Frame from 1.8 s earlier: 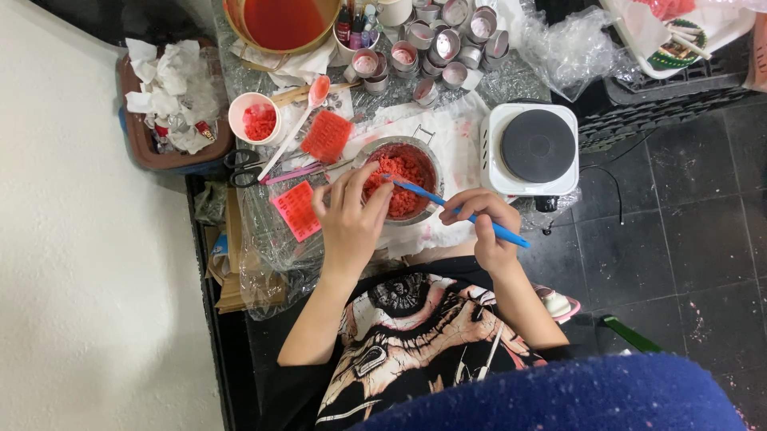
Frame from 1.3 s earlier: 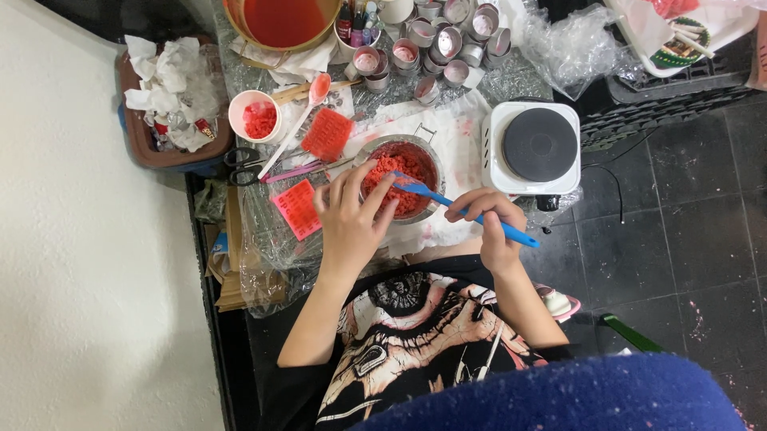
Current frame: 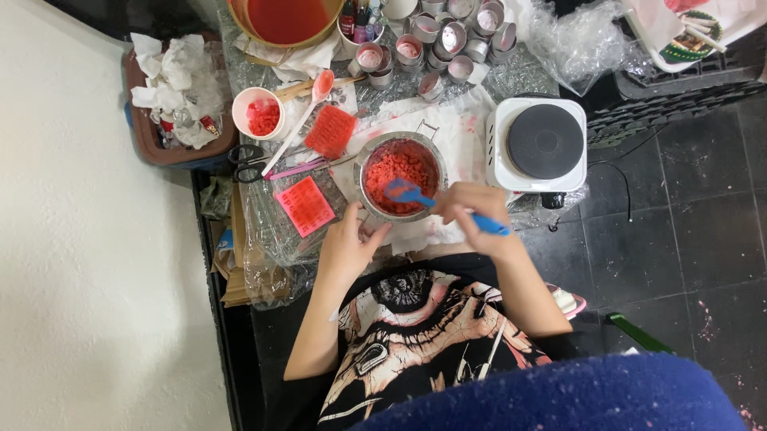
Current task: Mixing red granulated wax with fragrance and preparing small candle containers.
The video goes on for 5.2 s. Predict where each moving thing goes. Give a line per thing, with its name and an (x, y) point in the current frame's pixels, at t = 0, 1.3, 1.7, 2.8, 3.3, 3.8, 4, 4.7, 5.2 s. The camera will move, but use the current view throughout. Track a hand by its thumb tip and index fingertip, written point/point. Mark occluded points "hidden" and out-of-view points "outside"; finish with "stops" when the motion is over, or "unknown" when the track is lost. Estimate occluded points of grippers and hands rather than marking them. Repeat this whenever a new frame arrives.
blue silicone spatula: (446, 208) (487, 200) (467, 206) (469, 193) (464, 217) (452, 207) (469, 199) (445, 202) (464, 198)
left hand: (388, 227)/(365, 208) (396, 231)/(379, 230) (394, 232)/(377, 230) (397, 231)/(384, 227) (401, 229)/(388, 226) (399, 231)/(386, 228) (398, 233)/(384, 231) (397, 233)/(382, 231) (388, 234)/(366, 236)
right hand: (450, 205)/(450, 219) (513, 183)/(491, 196) (473, 203)/(464, 213) (470, 206)/(472, 202) (472, 198)/(458, 213) (449, 193)/(448, 202) (482, 180)/(467, 193) (445, 192)/(446, 200) (463, 199)/(463, 193)

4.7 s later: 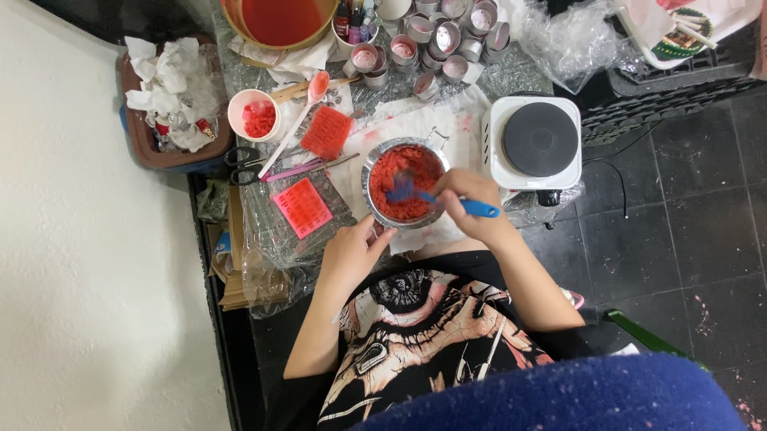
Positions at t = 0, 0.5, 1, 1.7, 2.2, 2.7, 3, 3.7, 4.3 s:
blue silicone spatula: (441, 200) (459, 196) (455, 185) (461, 198) (466, 196) (452, 199) (455, 207) (443, 227) (454, 218)
left hand: (394, 232)/(378, 231) (385, 233)/(363, 236) (393, 236)/(379, 233) (388, 231)/(369, 230) (388, 232)/(372, 231) stops
right hand: (441, 191)/(442, 198) (458, 197)/(459, 191) (452, 177)/(449, 178) (458, 195)/(463, 199) (478, 174)/(463, 193) (460, 186)/(449, 204) (467, 191)/(457, 212) (449, 221)/(443, 230) (471, 207)/(459, 224)

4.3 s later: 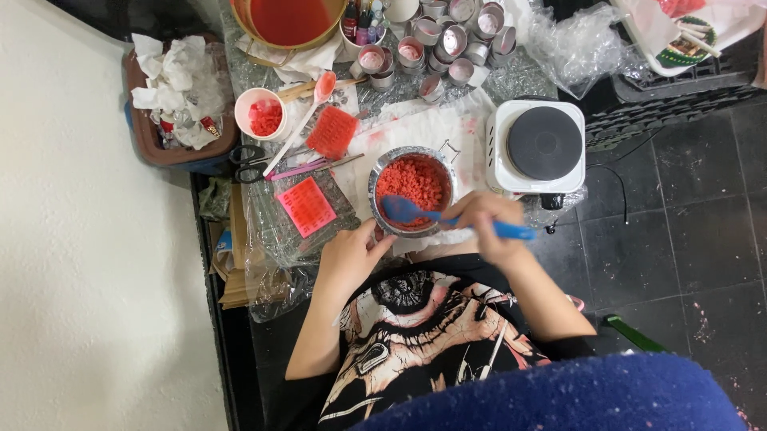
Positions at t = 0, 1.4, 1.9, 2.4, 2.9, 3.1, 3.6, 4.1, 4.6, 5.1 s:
blue silicone spatula: (457, 220) (458, 222) (455, 222) (445, 233) (458, 220) (470, 212) (480, 211) (449, 207) (465, 193) (473, 199)
right hand: (474, 210)/(462, 227) (462, 209)/(456, 225) (473, 212)/(461, 228) (455, 226)/(449, 244) (452, 216)/(450, 222) (479, 200)/(468, 215) (482, 195)/(481, 219) (449, 198)/(442, 209) (471, 180)/(461, 195) (482, 181)/(474, 205)

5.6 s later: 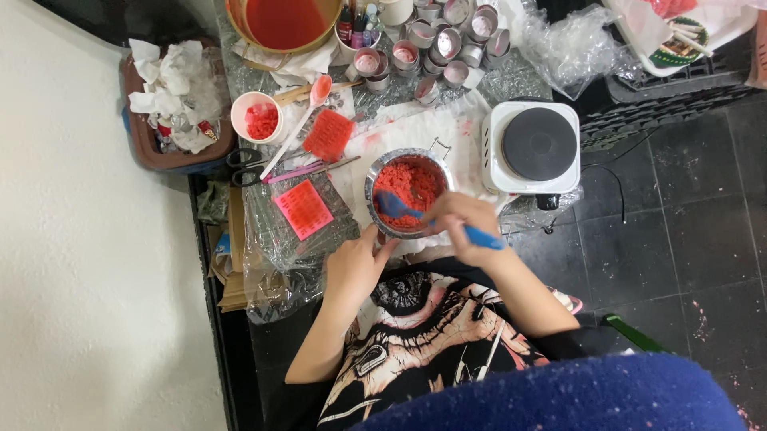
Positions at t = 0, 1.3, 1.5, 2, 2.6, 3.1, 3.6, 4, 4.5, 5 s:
steel melting pot of red granulated wax: (410, 193) (406, 190) (401, 187) (348, 212) (327, 205) (312, 193) (323, 187) (371, 164) (377, 156) (367, 155)
blue silicone spatula: (439, 221) (453, 205) (455, 178) (395, 178) (374, 167) (353, 152) (368, 148) (432, 132) (435, 115) (421, 110)
white paper cup with pink residue: hidden hidden outside outside (409, 39) (389, 176) (433, 159) stops
white paper cup with pink residue: (394, 12) (394, 12) (394, 12) (394, 12) (385, 59) (388, 179) (394, 197) stops
left hand: (396, 241)/(382, 234) (396, 238)/(377, 239) (390, 235)/(374, 240) (354, 268)/(348, 269) (337, 261)/(333, 246) (327, 250)/(324, 243) (336, 246)/(332, 244) (369, 227)/(367, 229) (362, 214)/(373, 231) (355, 212)/(369, 226)
right hand: (445, 212)/(439, 229) (460, 189)/(449, 206) (465, 151)/(456, 166) (446, 66)/(443, 54) (425, 94)/(432, 83) (396, 209)/(406, 194) (428, 182)/(438, 170) (415, 219)/(419, 184) (383, 220)/(387, 208) (387, 207)/(389, 199)

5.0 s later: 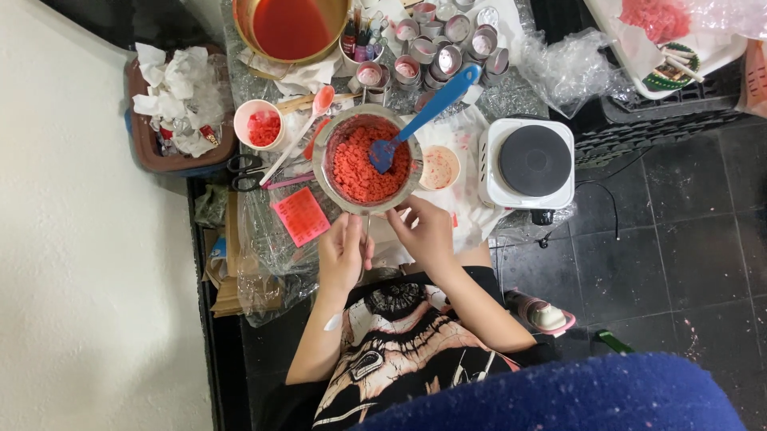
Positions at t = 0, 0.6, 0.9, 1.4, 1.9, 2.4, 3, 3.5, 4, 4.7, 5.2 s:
steel melting pot of red granulated wax: (368, 159) (343, 166) (357, 177) (362, 182) (359, 185) (347, 189) (346, 186) (358, 185) (360, 186) (362, 185) (356, 184)
blue silicone spatula: (423, 116) (401, 137) (420, 181) (434, 215) (438, 204) (444, 195) (417, 209) (395, 215) (420, 202) (402, 225) (433, 198)
left hand: (355, 217)/(368, 231) (354, 224)/(345, 227) (357, 235)/(344, 241) (364, 241)/(351, 241) (363, 250)/(349, 237) (351, 254)/(338, 237) (349, 250)/(337, 233) (359, 251)/(351, 236) (359, 250)/(349, 236) (361, 247)/(353, 238) (355, 249)/(344, 236)
right hand: (387, 211)/(389, 204) (425, 182)/(435, 167) (434, 163)/(428, 178) (446, 204)/(442, 216) (471, 186)/(454, 198) (480, 177)/(465, 190) (430, 222)/(429, 231) (422, 218)/(422, 234) (446, 228)/(437, 213) (416, 240)/(415, 246) (462, 227)/(448, 208)

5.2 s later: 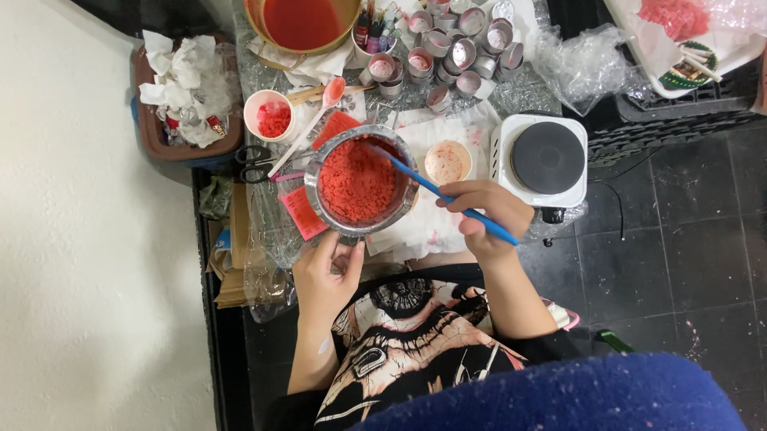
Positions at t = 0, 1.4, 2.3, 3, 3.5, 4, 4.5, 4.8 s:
steel melting pot of red granulated wax: (362, 178) (361, 174) (361, 170) (369, 174) (378, 179) (373, 166) (350, 152) (343, 158)
blue silicone spatula: (441, 193) (440, 184) (439, 186) (431, 207) (449, 220) (447, 178) (425, 154) (414, 159)
left hand: (360, 244)/(348, 231) (364, 238)/(353, 218) (365, 236)/(351, 212) (368, 239)/(358, 216) (372, 247)/(365, 231) (375, 242)/(370, 219) (357, 225)/(346, 198) (354, 229)/(345, 208)
right hand: (470, 222)/(455, 203) (499, 168)/(464, 180) (490, 165)/(461, 181) (446, 213)/(441, 228) (466, 216)/(464, 235) (474, 144)/(458, 157) (445, 198)/(447, 192) (421, 206)/(423, 185)

